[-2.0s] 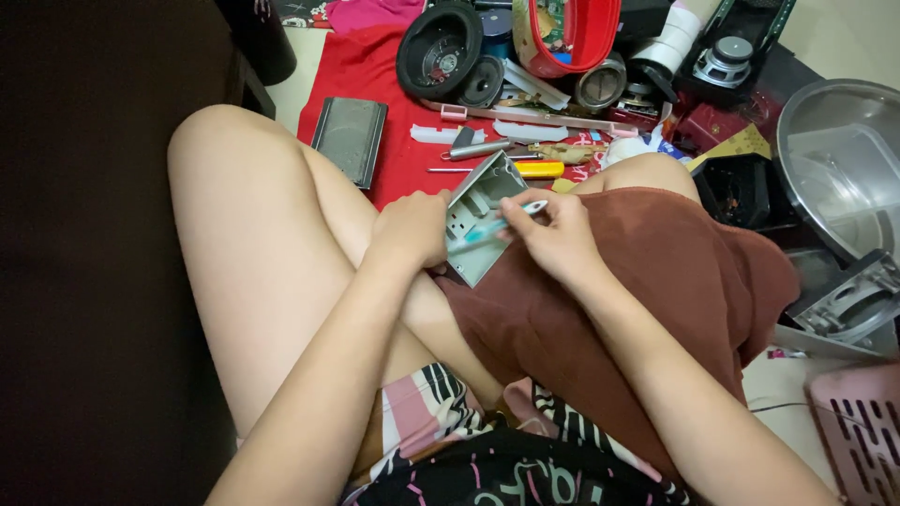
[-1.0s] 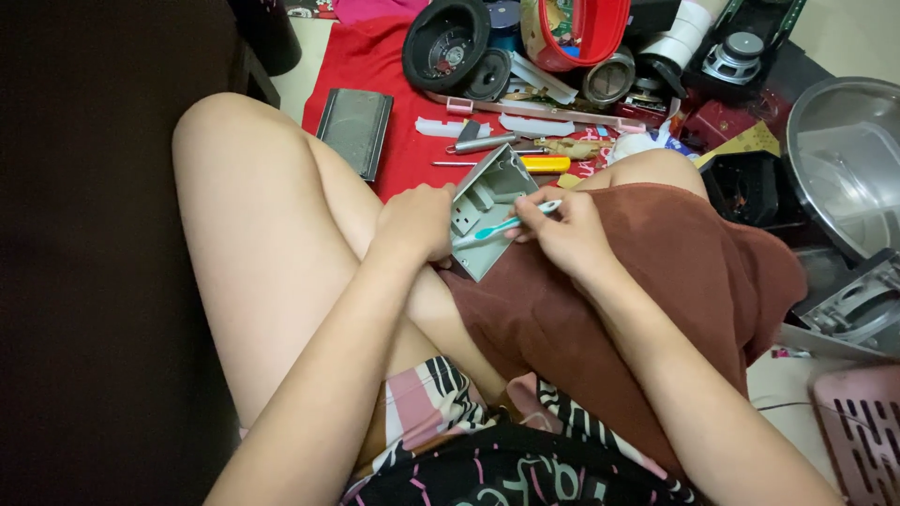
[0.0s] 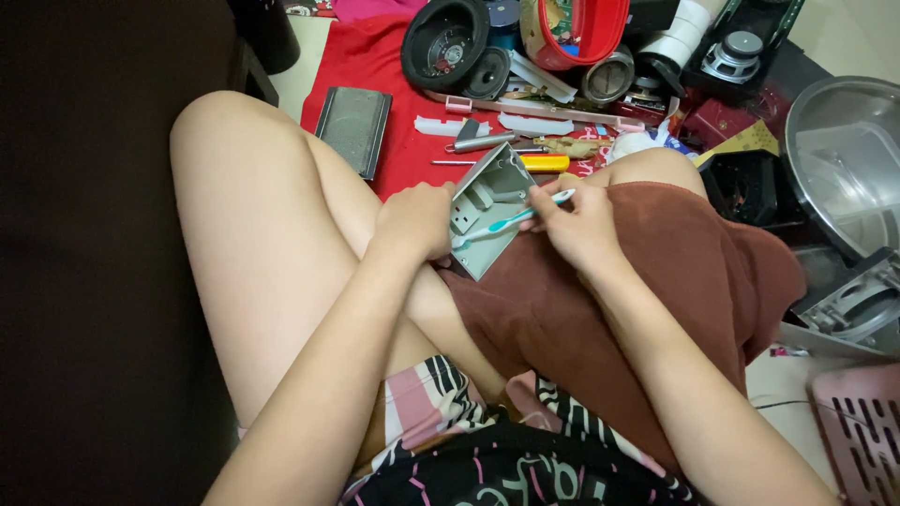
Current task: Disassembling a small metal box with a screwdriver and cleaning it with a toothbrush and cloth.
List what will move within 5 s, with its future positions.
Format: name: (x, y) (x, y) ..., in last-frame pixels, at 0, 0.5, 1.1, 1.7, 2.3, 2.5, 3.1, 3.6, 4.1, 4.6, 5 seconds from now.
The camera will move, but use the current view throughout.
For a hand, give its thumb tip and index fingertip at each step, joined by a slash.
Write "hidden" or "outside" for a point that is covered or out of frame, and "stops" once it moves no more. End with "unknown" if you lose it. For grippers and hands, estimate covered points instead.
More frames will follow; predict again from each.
left hand: (434, 246)/(444, 198) (435, 250)/(443, 202) (433, 243)/(444, 200) (432, 246)/(442, 199) (432, 246)/(445, 198) (433, 246)/(446, 199) (436, 250)/(444, 198) (447, 273)/(446, 193) (468, 277)/(445, 197) (467, 278)/(446, 198) (462, 283)/(446, 196)
right hand: (532, 188)/(526, 200) (535, 186)/(531, 196) (521, 180)/(511, 191) (510, 187)/(501, 196) (529, 183)/(522, 196) (546, 167)/(537, 181) (539, 188)/(542, 196) (524, 212)/(533, 209) (525, 215)/(537, 210) (527, 206)/(536, 205) (512, 225)/(523, 220)

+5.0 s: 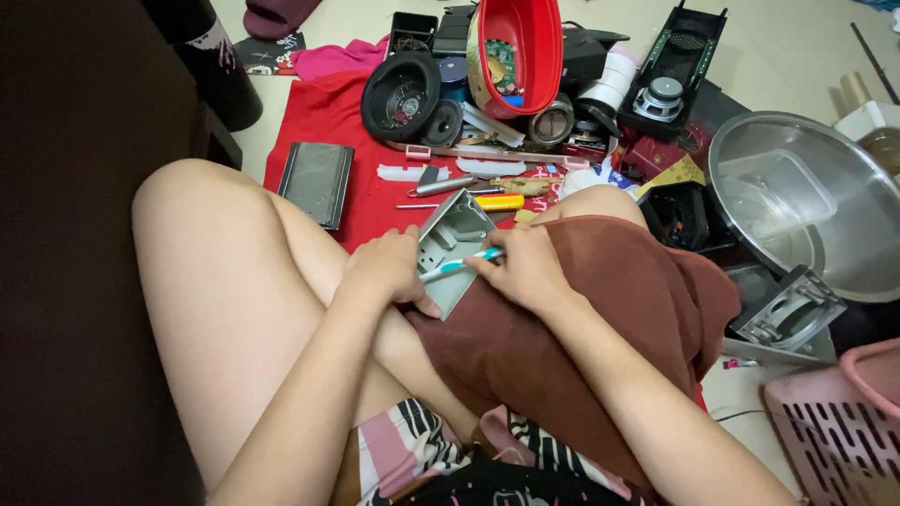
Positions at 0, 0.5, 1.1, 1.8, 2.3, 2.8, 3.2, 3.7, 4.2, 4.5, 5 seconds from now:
white and teal toothbrush: (463, 263) (469, 253) (465, 258) (468, 246) (468, 249) (461, 261) (463, 250) (475, 239) (467, 243) (470, 250) (479, 248)
right hand: (475, 264)/(485, 258) (485, 253)/(505, 249) (476, 258)/(494, 249) (483, 247)/(500, 243) (482, 247)/(499, 243) (473, 261)/(490, 251) (476, 249)/(496, 243) (483, 240)/(501, 237) (479, 244)/(495, 236) (484, 252)/(501, 243) (496, 252)/(514, 245)

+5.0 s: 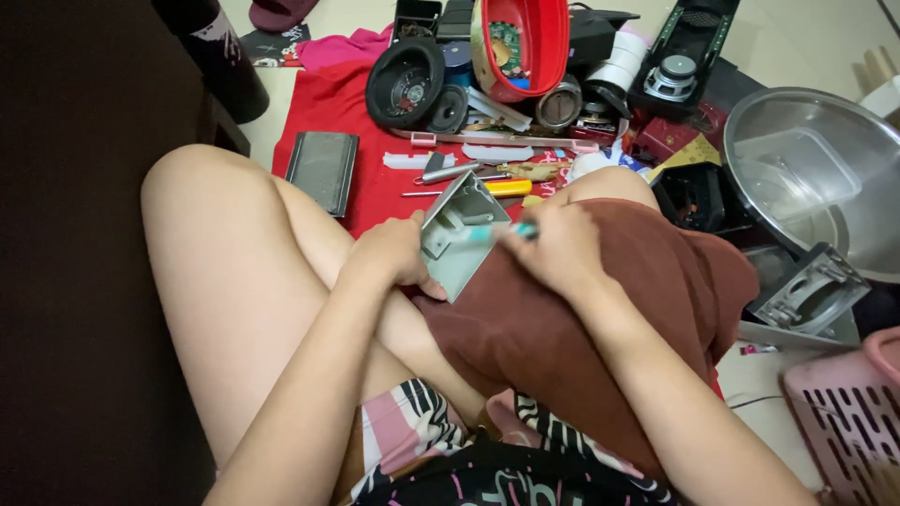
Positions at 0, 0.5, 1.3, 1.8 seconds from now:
white and teal toothbrush: (487, 233) (501, 219) (482, 245) (475, 236)
right hand: (503, 237)/(522, 231) (514, 225)/(537, 220) (502, 245)/(513, 238) (487, 235)/(511, 227)

